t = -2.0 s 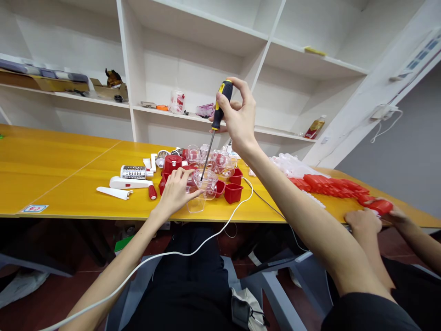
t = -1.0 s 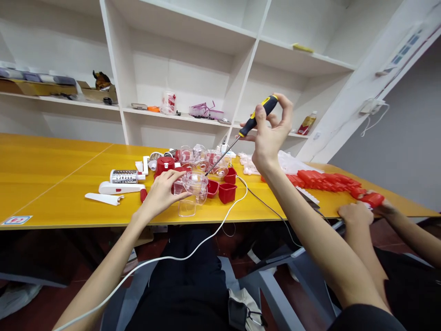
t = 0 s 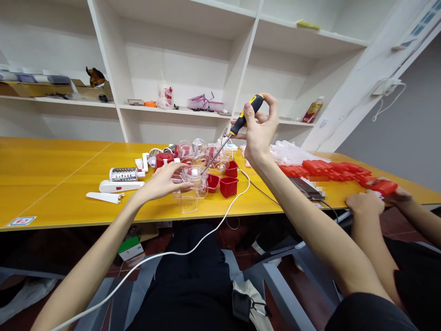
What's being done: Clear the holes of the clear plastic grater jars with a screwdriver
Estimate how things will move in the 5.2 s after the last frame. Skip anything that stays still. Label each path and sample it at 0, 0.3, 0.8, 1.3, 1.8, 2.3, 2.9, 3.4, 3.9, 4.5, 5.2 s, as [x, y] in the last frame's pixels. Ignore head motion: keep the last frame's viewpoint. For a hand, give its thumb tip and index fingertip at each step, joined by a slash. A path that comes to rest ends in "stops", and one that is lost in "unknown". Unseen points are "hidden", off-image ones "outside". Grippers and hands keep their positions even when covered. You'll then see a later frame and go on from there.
black and yellow screwdriver: [234, 131] [235, 135] [233, 131] [235, 133] [235, 133] [250, 111] [211, 121] [205, 119] [205, 119] [205, 119] [213, 118]
left hand: [192, 183]/[188, 167] [193, 183]/[194, 166] [192, 182]/[193, 168] [193, 182]/[195, 167] [196, 180]/[196, 169] [197, 178]/[196, 168] [198, 179]/[193, 172] [198, 177]/[192, 173] [197, 189]/[195, 170] stops
right hand: [246, 103]/[257, 96] [248, 106]/[261, 99] [244, 94]/[256, 91] [244, 100]/[255, 101] [245, 102]/[256, 103] [269, 74]/[285, 69] [212, 84]/[223, 66] [206, 83]/[212, 67] [209, 85]/[214, 64] [204, 81]/[212, 66] [215, 91]/[221, 77]

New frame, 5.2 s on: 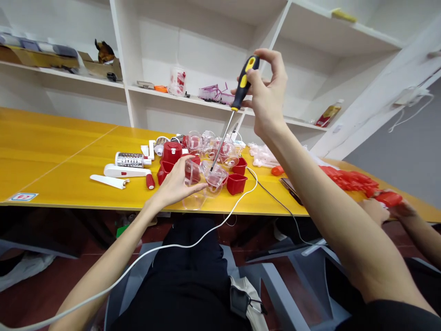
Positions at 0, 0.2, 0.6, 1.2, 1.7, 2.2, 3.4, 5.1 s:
black and yellow screwdriver: [236, 107] [238, 112] [243, 118] [237, 105] [230, 107] [228, 107] [249, 96] [259, 102]
left hand: [206, 186]/[196, 157] [206, 183]/[194, 159] [205, 182]/[192, 157] [205, 181]/[191, 160] [205, 183]/[191, 164] [204, 183]/[190, 164] [204, 183]/[190, 163] [204, 182]/[187, 162]
right hand: [245, 75]/[254, 58] [243, 83]/[255, 76] [254, 98]/[259, 94] [245, 70]/[263, 49] [242, 75]/[251, 42] [243, 59]/[245, 41] [260, 60]/[282, 43] [284, 67]/[313, 48]

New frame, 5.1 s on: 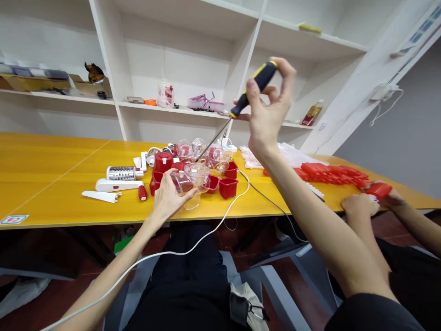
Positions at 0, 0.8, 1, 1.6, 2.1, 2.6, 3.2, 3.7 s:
black and yellow screwdriver: [234, 113] [298, 171] [299, 171] [282, 169] [233, 130] [209, 121] [207, 122] [211, 122]
left hand: [194, 189]/[177, 171] [198, 178]/[201, 168] [203, 177]/[198, 167] [198, 187]/[194, 165] [190, 189]/[186, 162] stops
right hand: [249, 83]/[273, 66] [335, 168]/[350, 168] [336, 169]/[352, 166] [319, 157]/[334, 156] [249, 102]/[268, 82] [209, 90]/[219, 64] [206, 88]/[224, 63] [214, 84]/[222, 69]

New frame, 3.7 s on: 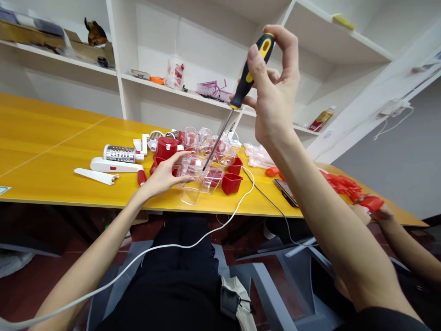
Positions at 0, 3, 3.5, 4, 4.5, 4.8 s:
black and yellow screwdriver: [235, 105] [207, 98] [239, 102] stops
right hand: [252, 55]/[265, 37] [214, 61]/[219, 55] [259, 57]/[270, 43] [259, 54]/[277, 47] unknown

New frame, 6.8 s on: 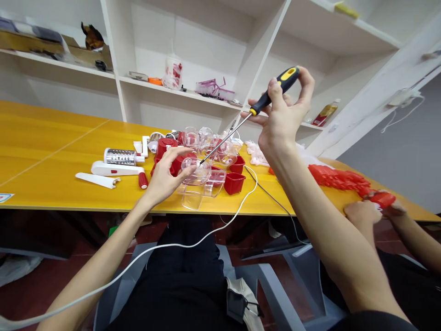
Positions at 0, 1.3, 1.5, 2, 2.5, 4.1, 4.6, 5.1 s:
black and yellow screwdriver: [255, 110] [313, 174] [297, 170] [287, 173] [282, 173] [273, 153] [262, 158] [266, 149]
clear plastic grater jar: [197, 180] [210, 178] [210, 178] [203, 178] [201, 179] hidden hidden [206, 179]
left hand: [196, 168]/[194, 153] [160, 144]/[158, 144] [189, 162]/[186, 143] [194, 171]/[193, 151] [199, 181]/[193, 151] unknown
right hand: [273, 82]/[295, 73] [353, 170]/[368, 174] [339, 167]/[349, 170] [321, 166]/[334, 173] [313, 166]/[327, 169] [292, 152]/[300, 149] [285, 156]/[296, 152] unknown

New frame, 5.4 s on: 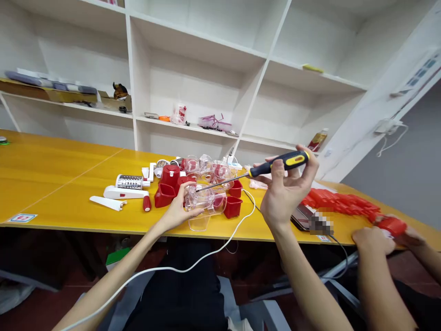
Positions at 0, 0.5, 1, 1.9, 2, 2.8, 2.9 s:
black and yellow screwdriver: [252, 173] [237, 158] [241, 155] [250, 164] [246, 166] [250, 164] [251, 163]
right hand: [277, 161]/[296, 151] [250, 137]/[269, 118] [255, 134]/[273, 119] [265, 140]/[283, 121] [259, 144]/[277, 126] [265, 143]/[279, 139] [265, 141]/[278, 138]

